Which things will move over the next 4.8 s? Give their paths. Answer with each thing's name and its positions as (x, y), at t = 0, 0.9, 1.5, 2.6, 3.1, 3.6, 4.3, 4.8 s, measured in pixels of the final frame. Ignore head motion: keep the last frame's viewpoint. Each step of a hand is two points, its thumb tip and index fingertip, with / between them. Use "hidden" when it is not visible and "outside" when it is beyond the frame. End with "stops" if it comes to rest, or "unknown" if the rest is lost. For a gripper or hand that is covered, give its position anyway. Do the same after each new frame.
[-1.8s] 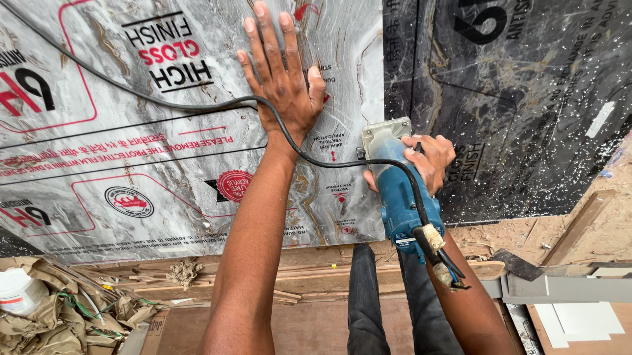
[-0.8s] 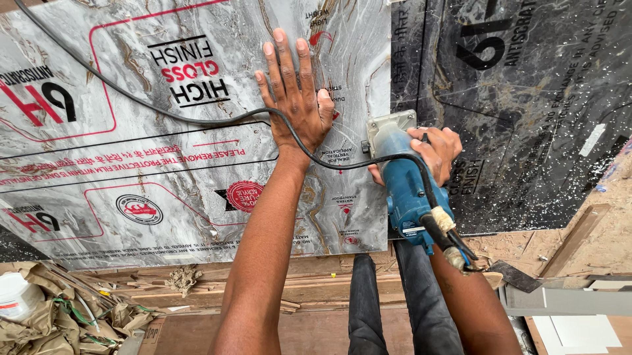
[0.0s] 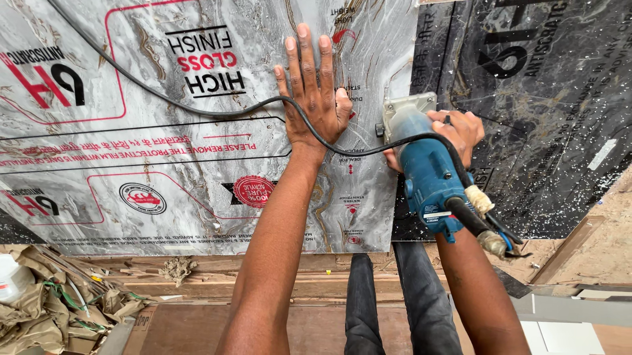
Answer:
blue corded trim router: (428, 171) (448, 109) (474, 52) (411, 255) (421, 216) (425, 166) (458, 101) (492, 53)
right hand: (381, 149)/(436, 124) (399, 81)/(440, 61) (414, 43)/(414, 46) (396, 230)/(412, 220) (388, 196)/(425, 179) (392, 143)/(425, 125) (401, 82)/(426, 68) (416, 49)/(438, 42)

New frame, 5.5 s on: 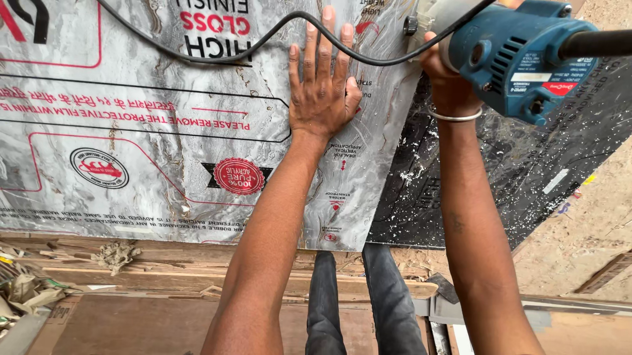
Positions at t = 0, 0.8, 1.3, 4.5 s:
blue corded trim router: (504, 54) (505, 45) (517, 31) (536, 31)
right hand: (432, 40)/(451, 41) (438, 24)/(458, 24) (445, 15)/(469, 12) (461, 33)/(505, 4)

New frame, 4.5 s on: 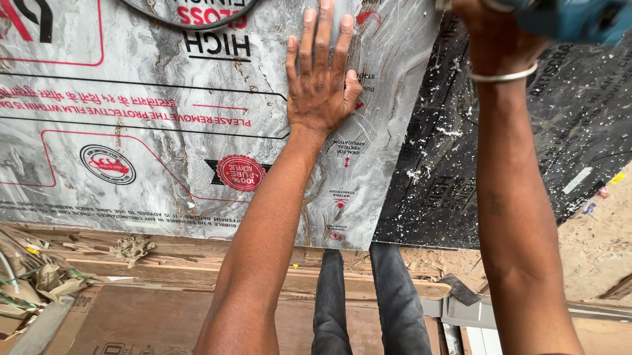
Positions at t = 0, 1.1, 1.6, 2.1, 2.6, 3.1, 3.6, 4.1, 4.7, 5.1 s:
blue corded trim router: (553, 14) (453, 134) outside outside (537, 282) (501, 329) (495, 341) (474, 346) outside outside
left hand: (349, 76)/(346, 22) (351, 73)/(344, 17) (349, 73)/(346, 17) (353, 71)/(346, 14) (396, 107)/(405, 75) (413, 142)/(396, 136) (412, 141)/(395, 139) outside/(502, 328) outside outside
right hand: (469, 18)/outside (399, 107)/(458, 81) outside outside (483, 277)/(515, 259) (465, 336)/(484, 319) (461, 352)/(474, 334) outside/(460, 350) outside outside

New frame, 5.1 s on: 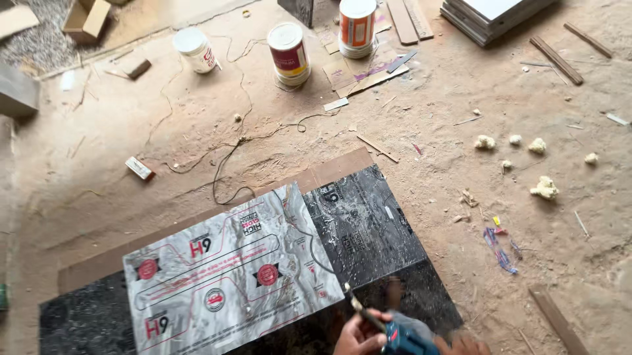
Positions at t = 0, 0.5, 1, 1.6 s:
blue corded trim router: (409, 341) (476, 330) (516, 302) (511, 172)
left hand: (379, 337)/(379, 319) (453, 325)/(437, 281) (505, 297)/(481, 256) (508, 158)/(485, 156)
right hand: outside/(438, 339) outside/(486, 305) (522, 337)/(528, 290) (533, 194)/(534, 171)

